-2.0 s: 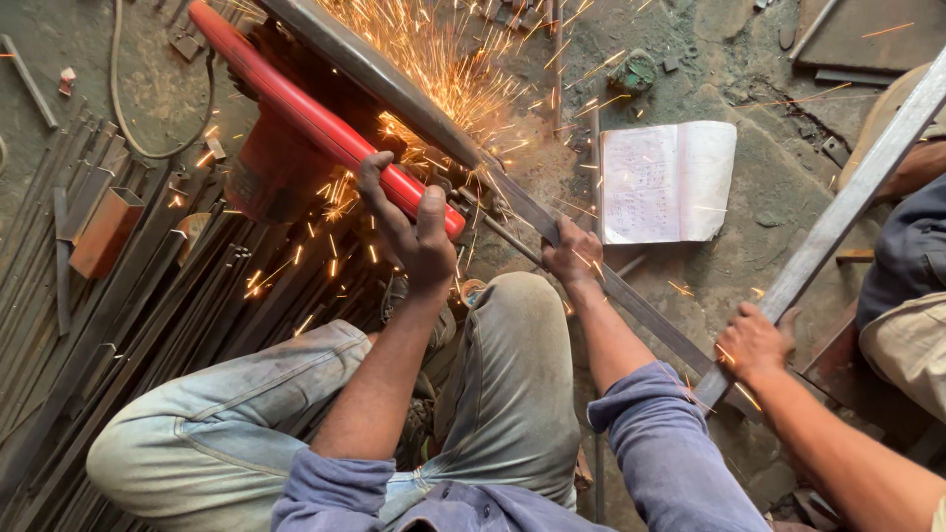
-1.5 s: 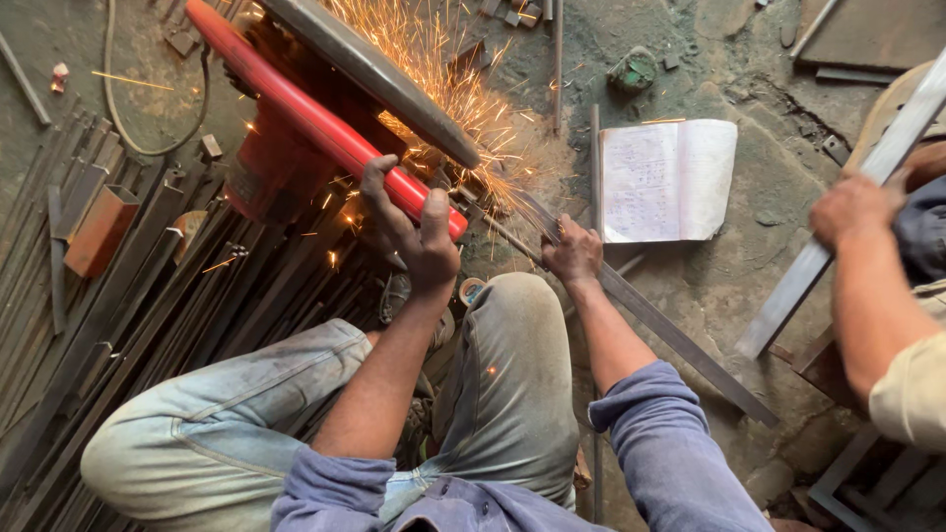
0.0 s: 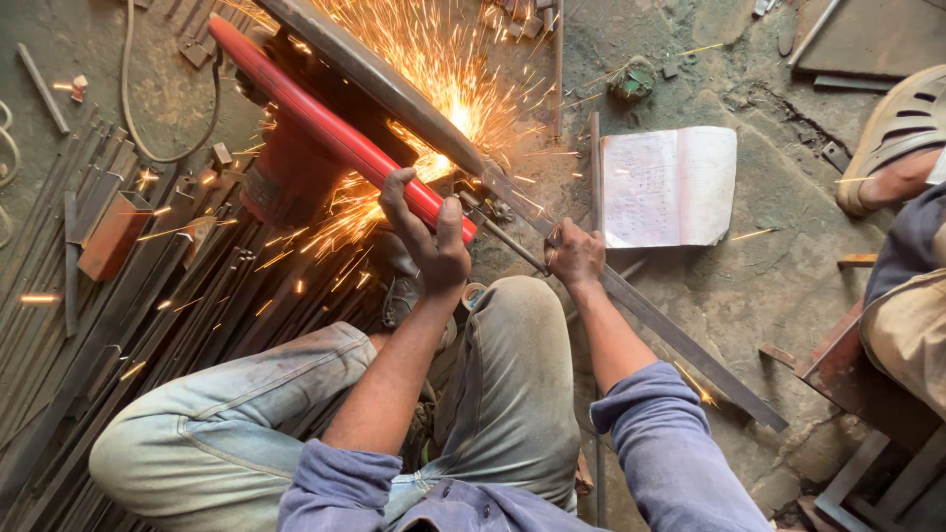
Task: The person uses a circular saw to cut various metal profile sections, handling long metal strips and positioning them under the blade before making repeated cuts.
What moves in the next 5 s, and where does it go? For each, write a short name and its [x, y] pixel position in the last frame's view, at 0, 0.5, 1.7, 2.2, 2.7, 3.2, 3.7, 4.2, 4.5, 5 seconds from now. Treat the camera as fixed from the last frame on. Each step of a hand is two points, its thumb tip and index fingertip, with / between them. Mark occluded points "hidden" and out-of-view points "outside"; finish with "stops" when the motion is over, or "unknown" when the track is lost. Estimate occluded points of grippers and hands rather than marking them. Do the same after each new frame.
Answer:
red circular chop saw: [333, 121] [306, 121] [230, 105] [225, 107] [231, 112] [220, 76] [229, 66] [214, 100] [217, 79] [223, 86]
long steel angle bar: [636, 301] [628, 290] [608, 267] [612, 266] [607, 261] [610, 262] [609, 276] [599, 229] [627, 242] outside
left hand: [450, 204]/[411, 172] [396, 169]/[347, 122] [233, 62]/[184, 4] [227, 63]/outside [233, 67]/[176, 3] [164, 12]/outside outside [108, 10]/outside [107, 6]/outside [127, 26]/outside
right hand: [551, 242]/[561, 233] [549, 237]/[563, 226] [581, 256]/[567, 207] [581, 256]/[567, 208] [575, 250]/[564, 204] [582, 259]/[570, 214] [588, 281]/[578, 256] [635, 305]/[629, 312] [626, 255]/[619, 276] outside

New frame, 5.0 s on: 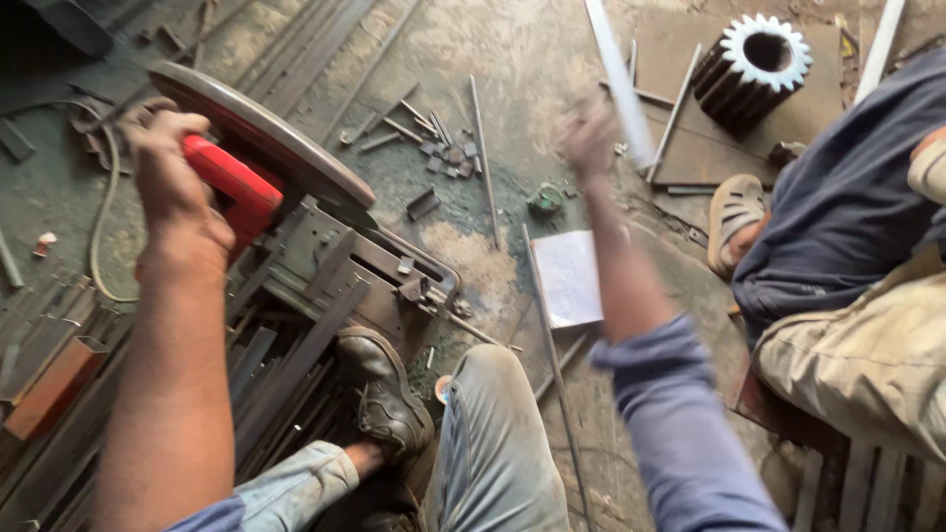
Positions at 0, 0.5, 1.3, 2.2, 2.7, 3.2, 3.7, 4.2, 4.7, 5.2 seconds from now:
red circular chop saw: [244, 170] [199, 176] [222, 193] [222, 193] [222, 193] [222, 193] [222, 193] [222, 193] [228, 143] [208, 138]
long steel angle bar: [618, 74] [554, 79] stops
long steel angle bar: [270, 396] [270, 396] [264, 379] [118, 378] outside [512, 258] [567, 331] [573, 349] [555, 363] [545, 315]
left hand: [195, 120]/[166, 100] [120, 196]/[95, 177] [294, 381]/[275, 363] [166, 370]/[166, 390] outside [433, 352]/[432, 336] [386, 336]/[378, 332] [382, 322]/[367, 311] [267, 192]/[184, 171] [229, 122]/[148, 107]
right hand: [576, 116]/[580, 101] [419, 354]/[413, 328] [400, 354]/[400, 334] [403, 381]/[399, 350] [274, 476]/[255, 393] [561, 373]/[565, 322] [569, 360]/[576, 322] [570, 360]/[570, 335] [535, 340]/[541, 327] [426, 242]/[427, 222]

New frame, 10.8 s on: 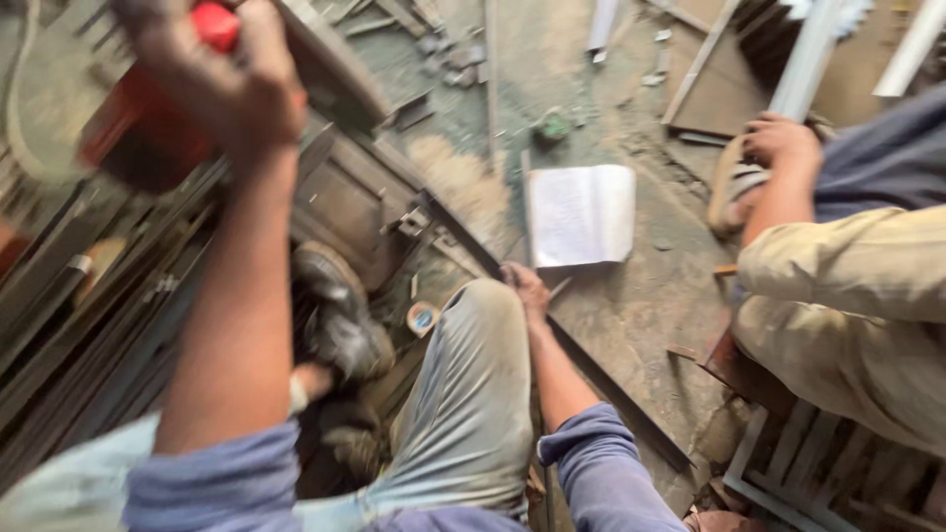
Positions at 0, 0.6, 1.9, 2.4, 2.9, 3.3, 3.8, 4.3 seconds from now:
red circular chop saw: [214, 81] [305, 54] [252, 99] [252, 110] [259, 122] [270, 127] [275, 125] [281, 125]
long steel angle bar: [540, 313] [537, 309] [518, 255] [527, 262] [526, 261] [528, 263] stops
left hand: [241, 10]/[214, 1] [289, 35]/[288, 21] [278, 33]/[287, 59] [329, 65]/[283, 43] [338, 102]/[239, 50] [341, 115]/[223, 65] [348, 114]/[239, 68] [353, 116]/[244, 70]
right hand: [503, 270]/[507, 264] [486, 242]/[487, 250] [486, 251]/[505, 232] stops

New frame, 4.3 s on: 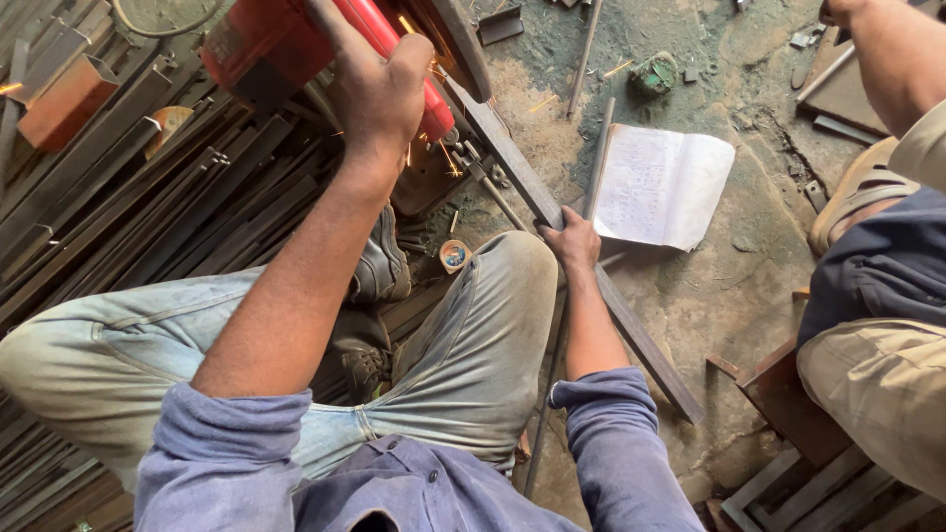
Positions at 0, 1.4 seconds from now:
red circular chop saw: [337, 44] [366, 46]
long steel angle bar: [573, 248] [579, 273]
left hand: [414, 48]/outside [434, 66]/outside
right hand: [536, 226]/[563, 205] [534, 237]/[552, 226]

